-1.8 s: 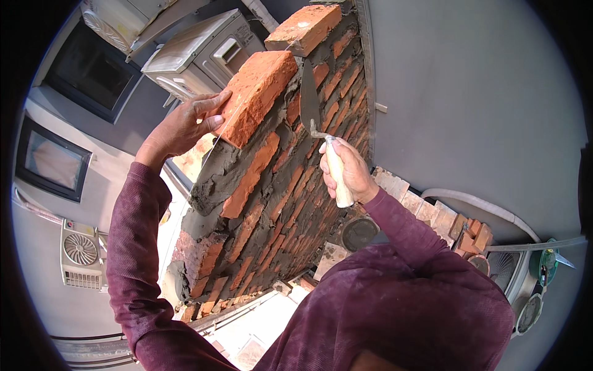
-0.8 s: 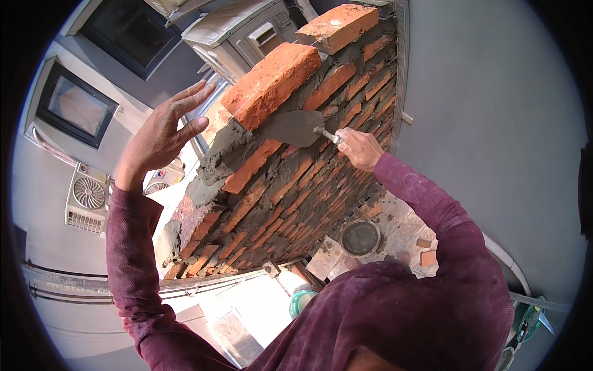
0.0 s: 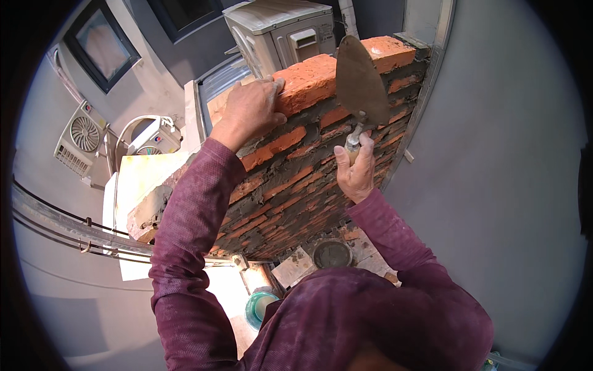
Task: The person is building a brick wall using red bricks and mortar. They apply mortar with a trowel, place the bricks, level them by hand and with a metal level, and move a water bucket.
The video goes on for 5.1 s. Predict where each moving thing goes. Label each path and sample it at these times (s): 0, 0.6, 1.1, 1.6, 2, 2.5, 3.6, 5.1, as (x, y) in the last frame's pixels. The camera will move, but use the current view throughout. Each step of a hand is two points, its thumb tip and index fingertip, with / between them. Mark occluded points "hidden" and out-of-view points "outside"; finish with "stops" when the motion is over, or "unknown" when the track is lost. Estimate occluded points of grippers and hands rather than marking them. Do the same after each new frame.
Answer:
steel trowel with pale handle: (361, 93) (272, 38) (288, 46) (379, 210) (354, 263) (362, 311) (381, 292) (341, 261)
green plastic water bucket: (261, 309) (261, 309) (261, 309) (261, 309) (261, 309) (265, 314) (319, 279) (290, 298)
left hand: (277, 119)/(276, 86) (284, 102)/(282, 97) (283, 99)/(282, 87) (329, 325)/(318, 320) (302, 332)/(305, 335) (281, 324)/(282, 322) (322, 304)/(318, 301) (305, 322)/(304, 320)
right hand: (333, 144)/(352, 128) (322, 63)/(333, 54) (321, 51)/(335, 46) (394, 248)/(395, 237) (365, 278)/(366, 270) (368, 325)/(372, 320) (382, 307)/(385, 308) (345, 270)/(344, 270)

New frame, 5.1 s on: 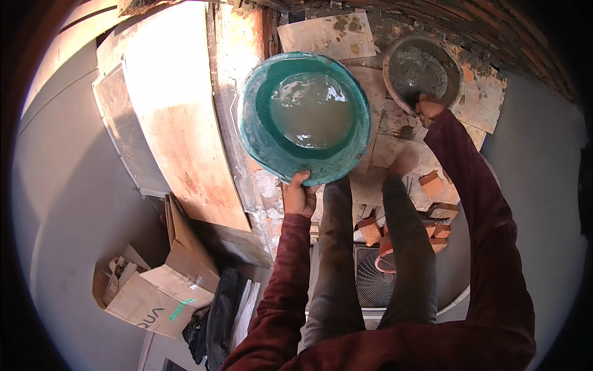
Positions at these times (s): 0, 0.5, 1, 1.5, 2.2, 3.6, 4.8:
steel trowel with pale handle: (422, 91) (438, 84) (423, 89) (418, 70) (450, 79) (435, 124) (440, 99)
green plastic water bucket: (304, 118) (229, 135) (227, 132) (225, 132) (232, 133) stops
left hand: (304, 173)/(303, 164) (249, 171)/(249, 165) (230, 167)/(236, 160) (239, 168)/(241, 164) (260, 165)/(270, 154) (397, 128)/(399, 133) (391, 111)/(391, 115)
right hand: (417, 111)/(413, 106) (454, 116)/(454, 103) (436, 101)/(432, 107) (435, 74)/(428, 67) (468, 111)/(464, 96) (444, 144)/(440, 129) (454, 123)/(450, 104)

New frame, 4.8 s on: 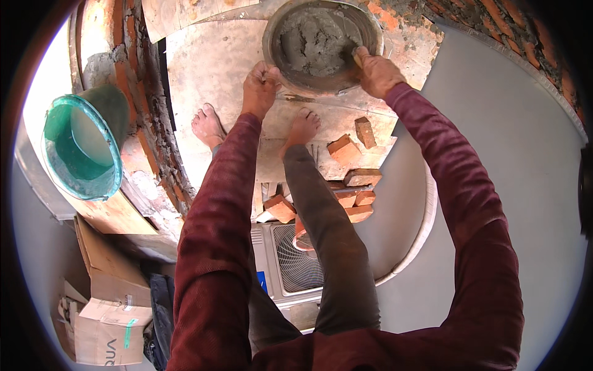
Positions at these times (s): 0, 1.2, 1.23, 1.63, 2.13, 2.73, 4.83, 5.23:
steel trowel with pale handle: (350, 48) (336, 49) (332, 45) (347, 63) (323, 44) (352, 75) hidden hidden
left hand: (278, 68)/(279, 73) (295, 183)/(299, 174) (298, 186)/(303, 178) (291, 161)/(293, 154) (299, 164)/(303, 159) (296, 152)/(300, 147) (157, 226)/(157, 222) (125, 232)/(123, 225)
right hand: (370, 77)/(365, 54) (348, 87)/(351, 91) (342, 79)/(348, 83) (371, 86)/(376, 96) (344, 67)/(347, 77) (356, 101)/(361, 86) unknown

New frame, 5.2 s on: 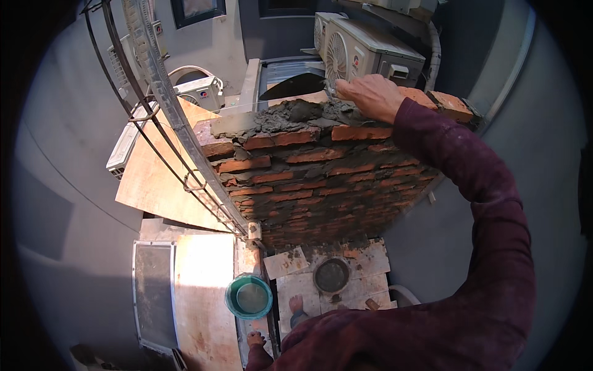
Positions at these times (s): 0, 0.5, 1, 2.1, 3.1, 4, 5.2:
steel trowel with pale handle: (301, 86) (314, 139) (319, 150) (342, 272) (329, 286) (347, 285) (278, 62)
left hand: (259, 332)/(257, 331) (260, 310)/(261, 311) (263, 302)/(260, 300) (303, 340)/(293, 327) (300, 338)/(296, 334) (306, 338)/(301, 331) (262, 306)/(261, 306)
right hand: (357, 93)/(352, 86) (341, 175)/(354, 174) (351, 194)/(359, 186) (353, 285)/(353, 280) (325, 292)/(328, 289) (357, 303)/(355, 297) (340, 73)/(329, 64)

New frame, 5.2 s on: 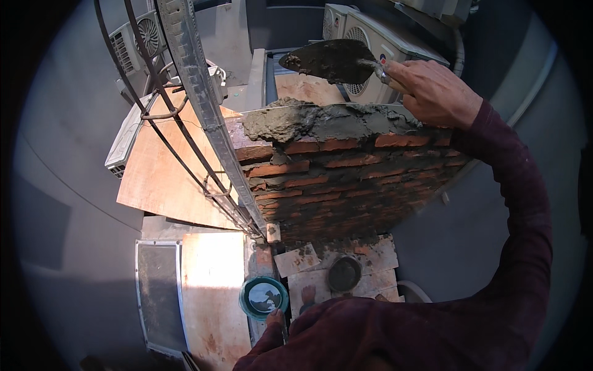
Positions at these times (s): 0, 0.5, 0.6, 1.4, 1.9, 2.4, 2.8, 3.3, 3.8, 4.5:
steel trowel with pale handle: (338, 61) (318, 150) (343, 147) (328, 126) (413, 129) (353, 129) (329, 158) (410, 179) (364, 271) (343, 328)
left hand: (280, 309)/(277, 308) (279, 310)/(277, 311) (277, 301)/(274, 300) (288, 303)/(287, 303) (287, 311)/(286, 311) (289, 303)/(288, 303) (278, 313)/(278, 312) (284, 316)/(285, 309) (276, 333)/(273, 317) (380, 321)/(381, 318)
right hand: (408, 86)/(397, 74) (347, 191)/(357, 182) (371, 190)/(381, 182) (378, 159)/(389, 152) (443, 148)/(457, 153) (388, 156)/(401, 157) (362, 206)/(371, 197) (420, 222)/(426, 214) (356, 285)/(363, 282) (335, 325)/(331, 327)

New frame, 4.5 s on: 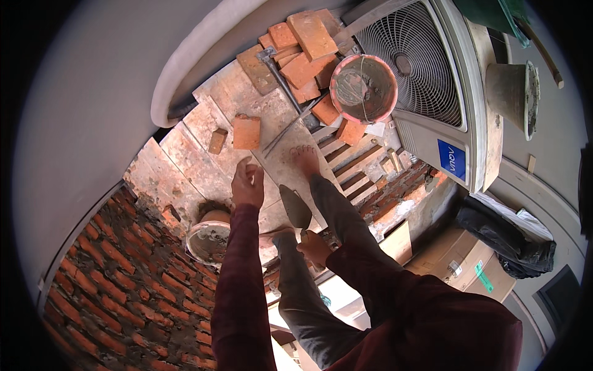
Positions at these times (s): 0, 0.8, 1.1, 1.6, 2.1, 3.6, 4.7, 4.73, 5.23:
steel trowel with pale handle: (296, 211) (296, 192) (315, 156) (248, 310) hidden hidden hidden hidden hidden
red brick: (312, 35) (310, 35) (279, 110) outside hidden hidden hidden hidden hidden
left hand: (260, 168)/(250, 159) (320, 35)/(282, 28) (240, 113)/(258, 104) (243, 338)/(253, 322) unknown
right hand: (298, 247)/(303, 242) (285, 223)/(289, 214) (299, 196)/(305, 192) (283, 341)/(262, 318) unknown

